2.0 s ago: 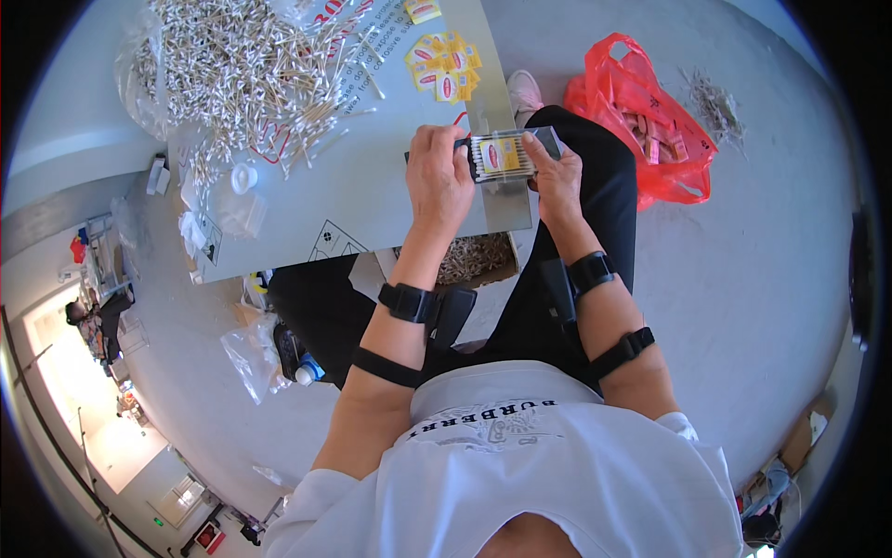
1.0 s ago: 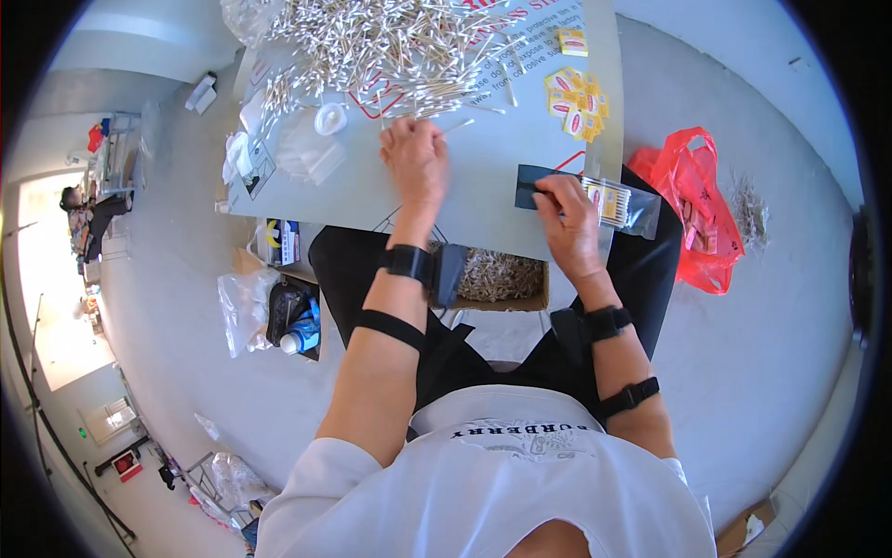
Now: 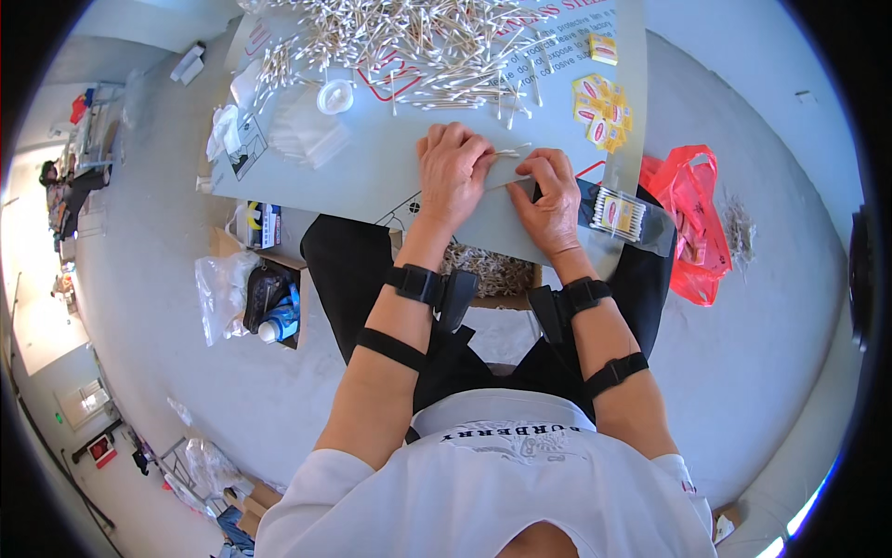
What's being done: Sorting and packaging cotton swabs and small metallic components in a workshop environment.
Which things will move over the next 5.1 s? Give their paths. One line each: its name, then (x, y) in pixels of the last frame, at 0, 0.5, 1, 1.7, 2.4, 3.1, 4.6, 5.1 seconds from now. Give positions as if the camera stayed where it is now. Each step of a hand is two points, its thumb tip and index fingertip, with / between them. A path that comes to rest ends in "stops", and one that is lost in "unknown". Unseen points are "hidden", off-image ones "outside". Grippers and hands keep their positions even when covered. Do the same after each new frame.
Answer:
small bunch of cotton swabs: (505, 153) (512, 156) (528, 166) (505, 164) (519, 170) (515, 175) (516, 185) (521, 180)
left hand: (487, 158)/(488, 150) (504, 183)/(497, 138) (517, 200)/(519, 143) (480, 127)/(479, 119) (498, 135)/(493, 132) (514, 120)/(516, 116) (506, 141)/(504, 140) (508, 159)/(507, 157)
right hand: (518, 187)/(526, 173) (546, 173)/(548, 143) (554, 167)/(551, 137) (531, 166)/(530, 155) (540, 167)/(543, 156) (543, 168)/(548, 143) (543, 160)/(549, 148) (533, 141)/(542, 140)

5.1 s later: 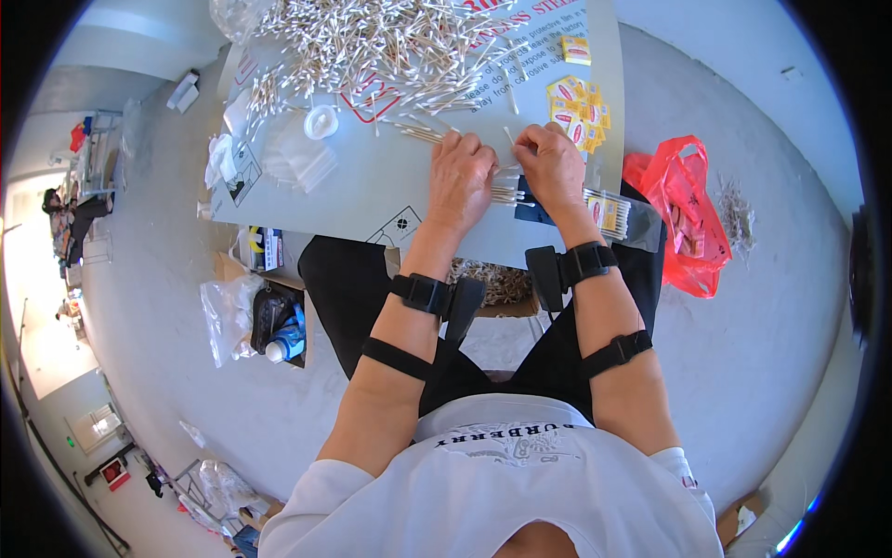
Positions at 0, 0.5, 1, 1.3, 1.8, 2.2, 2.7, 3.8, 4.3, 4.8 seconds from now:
left hand: (492, 168)/(491, 166) (491, 168)/(490, 164) (441, 149)/(440, 142) (418, 144)/(420, 130) (423, 142)/(423, 132) (448, 148)/(448, 143) (526, 207)/(513, 154) (483, 161)/(472, 127) unknown
right hand: (515, 149)/(524, 147) (514, 160)/(513, 159) (516, 162)/(510, 161) (517, 165)/(511, 164) (516, 167)/(510, 167) (518, 175)/(511, 172) (556, 169)/(554, 153) (571, 159)/(556, 137) (546, 205)/(548, 190) (541, 205)/(547, 203)

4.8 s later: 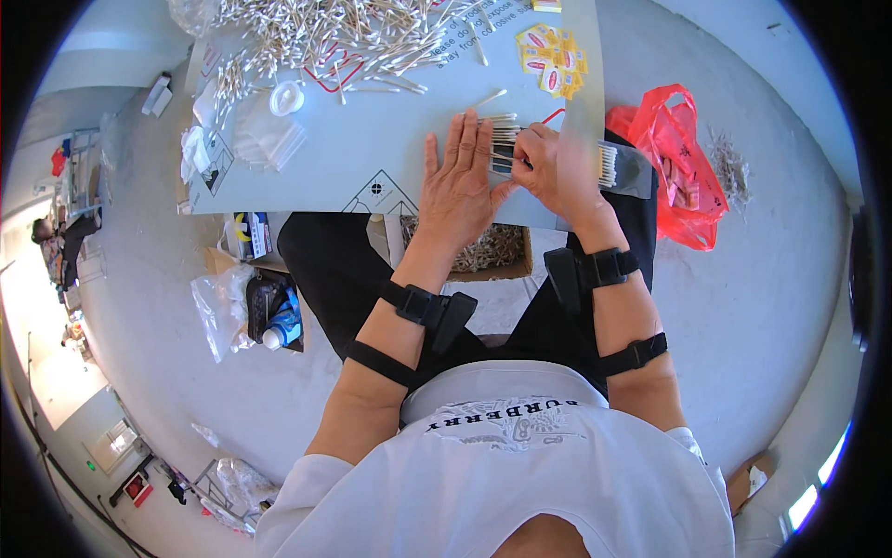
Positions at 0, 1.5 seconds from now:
left hand: (510, 183)/(484, 121) (502, 157)/(476, 103)
right hand: (521, 157)/(527, 155) (543, 143)/(543, 118)

